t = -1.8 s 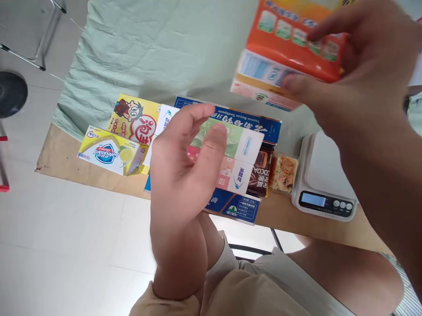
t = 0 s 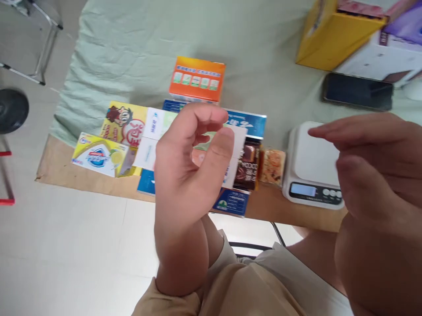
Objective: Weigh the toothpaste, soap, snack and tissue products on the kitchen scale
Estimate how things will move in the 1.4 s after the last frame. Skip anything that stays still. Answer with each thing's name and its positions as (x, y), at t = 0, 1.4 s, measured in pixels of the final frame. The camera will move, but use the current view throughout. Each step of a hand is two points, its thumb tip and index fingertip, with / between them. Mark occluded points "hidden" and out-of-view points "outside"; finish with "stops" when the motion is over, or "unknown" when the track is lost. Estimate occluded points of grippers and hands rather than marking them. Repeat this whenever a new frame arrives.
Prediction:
left hand: (233, 124)/(235, 124) outside
right hand: (335, 156)/(331, 129) outside

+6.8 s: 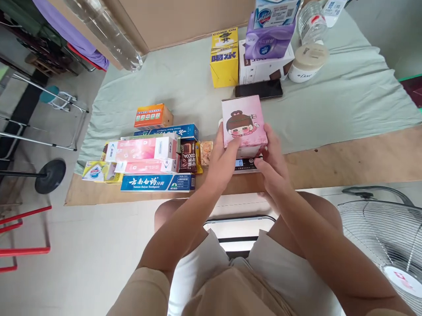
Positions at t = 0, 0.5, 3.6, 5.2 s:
pink cartoon girl box: hidden (239, 120) hidden (177, 107)

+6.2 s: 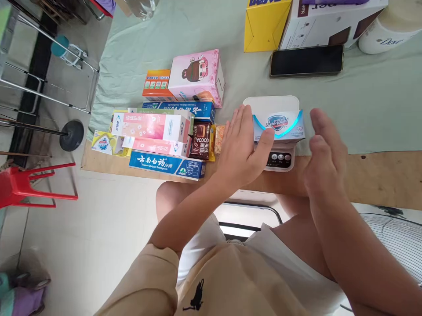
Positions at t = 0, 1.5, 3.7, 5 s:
white and blue Safeguard soap box: (278, 126) (276, 124) (116, 125) (106, 122)
left hand: (275, 128)/(256, 108) (203, 145)/(209, 134) unknown

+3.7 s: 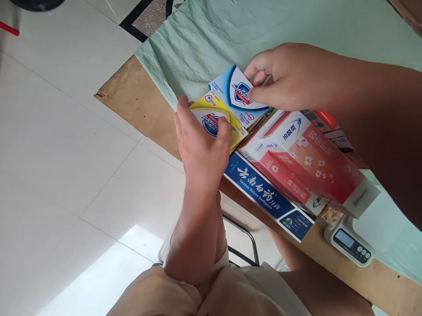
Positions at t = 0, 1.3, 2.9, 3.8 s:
white and blue Safeguard soap box: (240, 95) (251, 91) stops

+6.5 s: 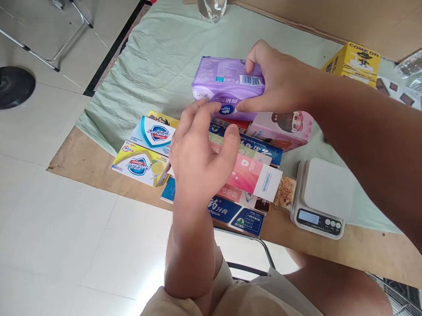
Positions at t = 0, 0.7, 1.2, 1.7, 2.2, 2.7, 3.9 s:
tall yellow printed box: (353, 65) (353, 65) (353, 65) (368, 74) (379, 69) hidden outside
right hand: (235, 115)/(241, 76) (260, 121)/(266, 72) (355, 145)/(360, 129) (328, 108)/(349, 86) (335, 100)/(353, 75) unknown

